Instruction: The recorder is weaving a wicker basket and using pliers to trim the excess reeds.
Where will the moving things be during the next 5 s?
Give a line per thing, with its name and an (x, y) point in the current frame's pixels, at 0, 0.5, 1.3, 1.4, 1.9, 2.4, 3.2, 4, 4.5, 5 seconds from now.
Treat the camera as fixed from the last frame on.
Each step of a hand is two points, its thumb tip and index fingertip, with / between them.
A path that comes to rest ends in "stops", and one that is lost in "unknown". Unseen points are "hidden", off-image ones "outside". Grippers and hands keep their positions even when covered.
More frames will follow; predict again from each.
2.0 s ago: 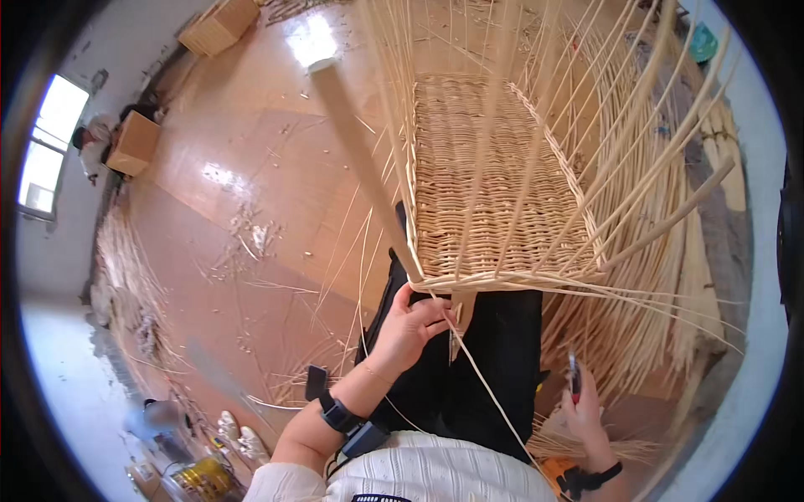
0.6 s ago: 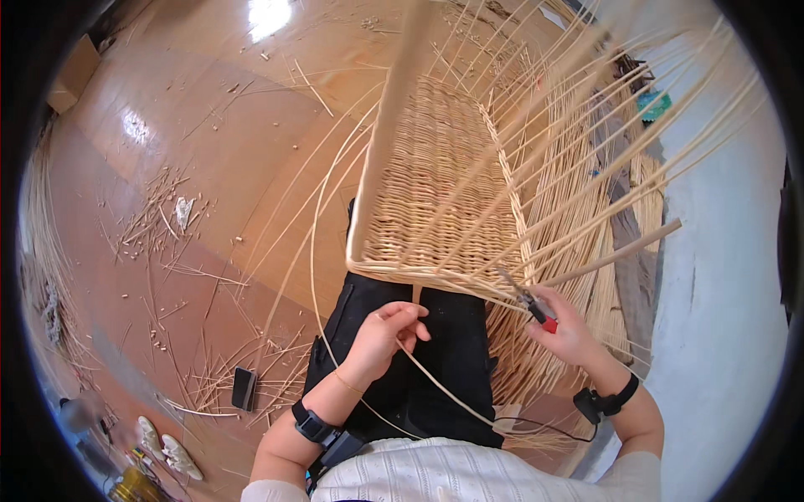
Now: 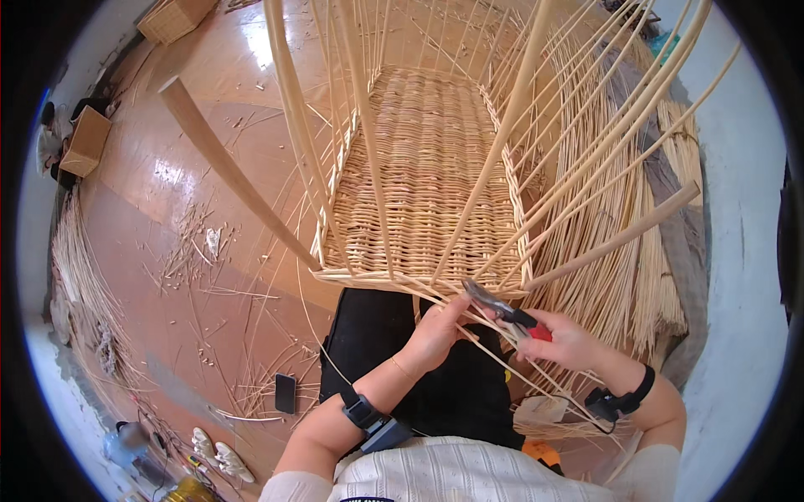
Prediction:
red and white handled pliers: (505, 311) (503, 325) (482, 303) (483, 303) (504, 315) (448, 317) (443, 310) (454, 300) (427, 287) (462, 303)
small bunch of reed offcuts: (509, 364) (541, 399) (508, 359) (504, 355) (485, 332) hidden hidden (441, 381) (420, 388) (428, 370)
left hand: (465, 295)/(484, 303) (485, 283)/(501, 272) (481, 289)/(500, 308) (486, 286)/(504, 307) (469, 293)/(478, 289) (464, 299)/(487, 294) (460, 287)/(475, 287) (425, 345)/(439, 353) (414, 357)/(427, 364) (399, 331)/(412, 333)
right hand: (519, 345)/(508, 321) (510, 326)/(502, 341) (457, 278)/(468, 318) (457, 286)/(471, 319) (496, 321)/(500, 332) (454, 297)/(435, 332) (438, 293)/(440, 324) (465, 319)/(446, 289) (442, 310)/(424, 280) (462, 333)/(472, 319)

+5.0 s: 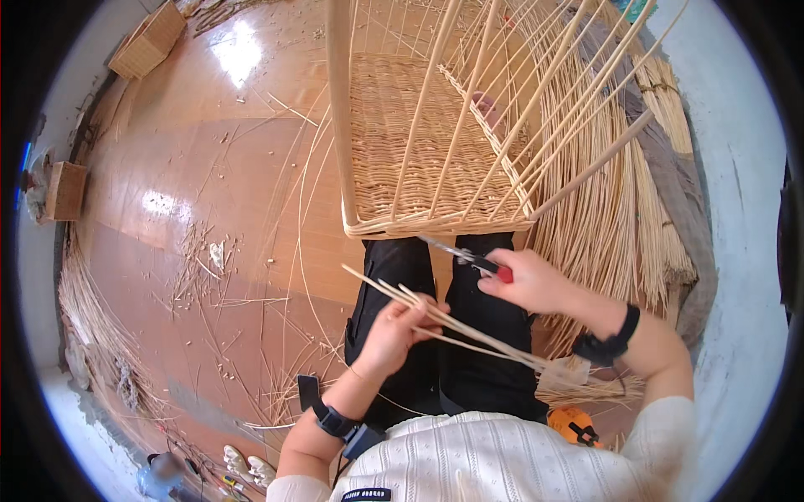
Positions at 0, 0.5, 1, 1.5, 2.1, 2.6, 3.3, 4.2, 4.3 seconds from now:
unfinished wicker basket: (421, 151) (421, 151) (432, 151) (421, 153) (423, 150) (410, 151) (401, 145) (389, 145) (389, 145)
red and white handled pliers: (477, 261) (523, 291) (637, 317) (549, 363) (500, 244) (558, 270) (518, 218) (535, 221) (533, 222)
small bunch of reed offcuts: (459, 329) (550, 282) (634, 323) (610, 385) (610, 385) (610, 385) hidden hidden hidden
bunch of long thin reed offcuts: hidden hidden hidden hidden hidden hidden (374, 256) (403, 220) (405, 220)
left hand: (421, 300)/(433, 301) (439, 268)/(452, 266) (422, 258)/(429, 233) (417, 246)/(433, 220) (402, 231)/(400, 212) (533, 268)/(540, 243) (354, 201)/(358, 207) (380, 199)/(382, 204) (385, 196)/(390, 202)
right hand: (482, 289)/(489, 276) (491, 317)/(484, 290) (619, 312)/(622, 311) (533, 369)/(533, 370) (503, 266)/(508, 244) (548, 287)/(560, 261) (517, 235)/(522, 215) (526, 243)/(527, 233) (525, 244)/(525, 234)

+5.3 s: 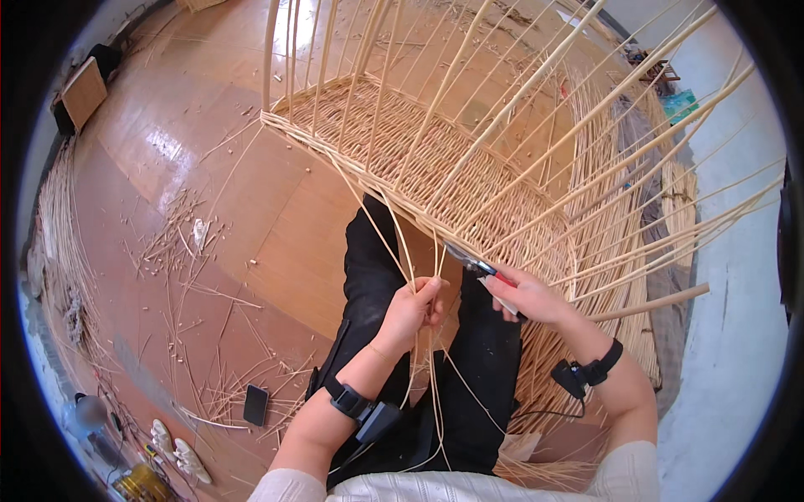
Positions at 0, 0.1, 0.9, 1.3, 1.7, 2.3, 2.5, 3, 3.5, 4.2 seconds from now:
unfinished wicker basket: (433, 176) (435, 175) (421, 158) stops
red and white handled pliers: (485, 270) (484, 266) (469, 256) (423, 232) (407, 229) (354, 176) (356, 186) (304, 176) (305, 173) (302, 179)
bunch of long thin reed offcuts: (425, 311) (426, 310) (387, 321) (348, 319) (301, 291) (261, 275) (201, 257) (234, 190) (233, 195) (174, 185)
left hand: (437, 277)/(447, 288) (438, 278)/(448, 288) (394, 288)/(402, 296) (354, 289)/(369, 298) (304, 284)/(318, 291) (260, 282)/(258, 275) (204, 256)/(210, 254) (242, 185)/(248, 194) (243, 197)/(249, 199) (196, 184)/(201, 189)
right hand: (487, 278)/(478, 272) (484, 273)/(476, 267) (474, 264)/(468, 265) (427, 230)/(422, 240) (408, 230)/(408, 235) (354, 183)/(361, 181) (351, 186)/(358, 188) (318, 159)/(298, 179) (318, 157)/(297, 180) (311, 171)/(301, 195)

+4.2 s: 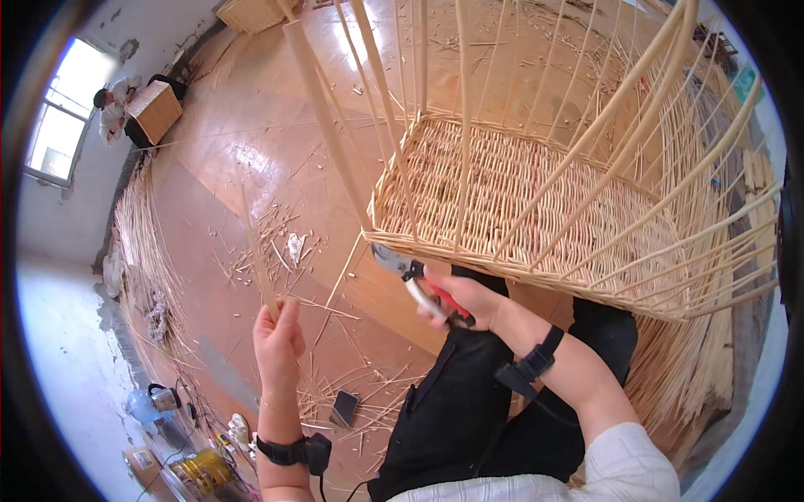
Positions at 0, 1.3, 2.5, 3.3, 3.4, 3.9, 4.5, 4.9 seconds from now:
unfinished wicker basket: (518, 207) (507, 223) (571, 280) stops
red and white handled pliers: (418, 281) (556, 456) (504, 436) (473, 422) (446, 428) (462, 430) (469, 435) (471, 431)
bunch of long thin reed offcuts: (270, 301) (413, 428) (395, 436) (223, 354) (268, 291) (363, 429) (365, 446) (373, 445)
left hand: (296, 301)/(303, 300) (408, 392)/(424, 398) (426, 426)/(427, 442) (253, 326)/(270, 328) (278, 278)/(281, 285) (387, 426)/(389, 424) (386, 440)/(393, 436) (395, 440)/(401, 438)
right hand: (427, 272)/(417, 300) (558, 495)/(536, 464) (500, 472)/(499, 426) (470, 460)/(471, 417) (447, 459)/(441, 433) (471, 438)/(454, 435) (475, 447)/(458, 449) (481, 440)/(463, 443)

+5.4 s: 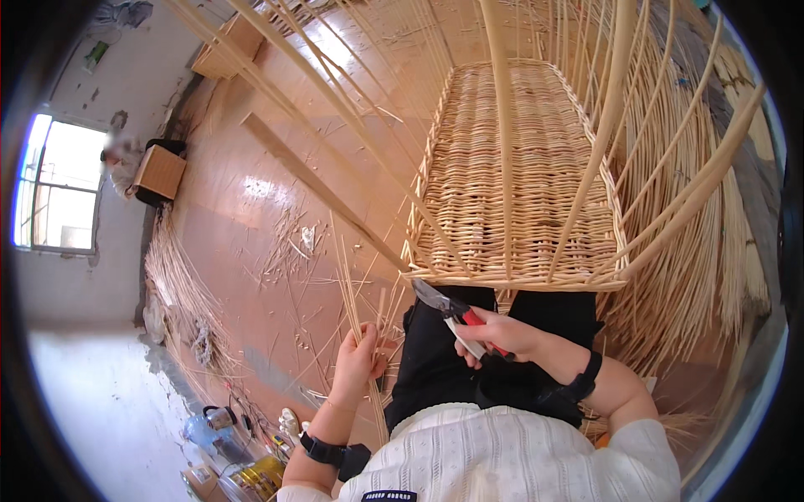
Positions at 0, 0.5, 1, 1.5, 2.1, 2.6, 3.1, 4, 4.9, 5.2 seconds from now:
red and white handled pliers: (459, 316) (442, 341) (430, 354) (344, 317) (437, 340) (503, 350) (508, 352) (482, 299) (450, 220) (446, 213)
bunch of long thin reed offcuts: (359, 336) (320, 323) (327, 346) (322, 374) (367, 262) (452, 298) (456, 305) (425, 297) (367, 272) (361, 269)
left hand: (371, 327)/(379, 327) (335, 322)/(335, 311) (323, 325)/(346, 334) (299, 362)/(327, 397) (372, 259)/(387, 258) (475, 301)/(472, 315) (474, 308)/(471, 316) (443, 301)/(447, 303) (380, 271)/(381, 273) (373, 265)/(373, 266)
right hand: (459, 330)/(457, 331) (452, 367)/(443, 336) (437, 382)/(430, 346) (355, 349)/(348, 307) (440, 362)/(432, 326) (486, 381)/(498, 351) (490, 377)/(505, 352) (474, 318)/(475, 316) (447, 219)/(453, 236) (443, 218)/(451, 231)

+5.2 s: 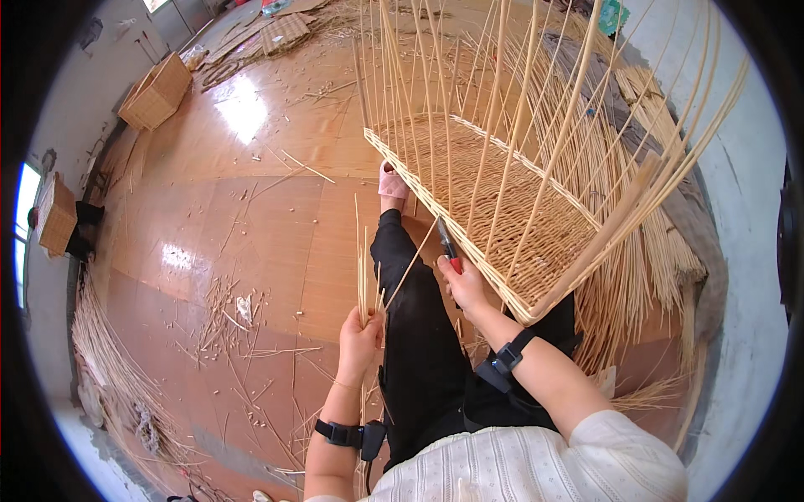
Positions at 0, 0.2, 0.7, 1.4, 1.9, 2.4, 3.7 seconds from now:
red and white handled pliers: (450, 251) (451, 253) (448, 245) (483, 376) (612, 322) (626, 325) (626, 325)
bunch of long thin reed offcuts: (367, 320) (360, 316) (348, 307) (328, 348) (312, 347) (300, 361) (315, 339)
left hand: (380, 314)/(378, 315) (375, 311)/(373, 312) (364, 305)/(363, 305) (328, 327)/(336, 325) (313, 325)/(320, 321) (304, 371)/(305, 361) (378, 369)/(382, 341)
right hand: (441, 257)/(445, 269) (443, 257)/(445, 271) (440, 253)/(440, 265) (503, 395)/(482, 369) (612, 315)/(607, 318) (591, 313)/(592, 296) (481, 320)/(449, 340)

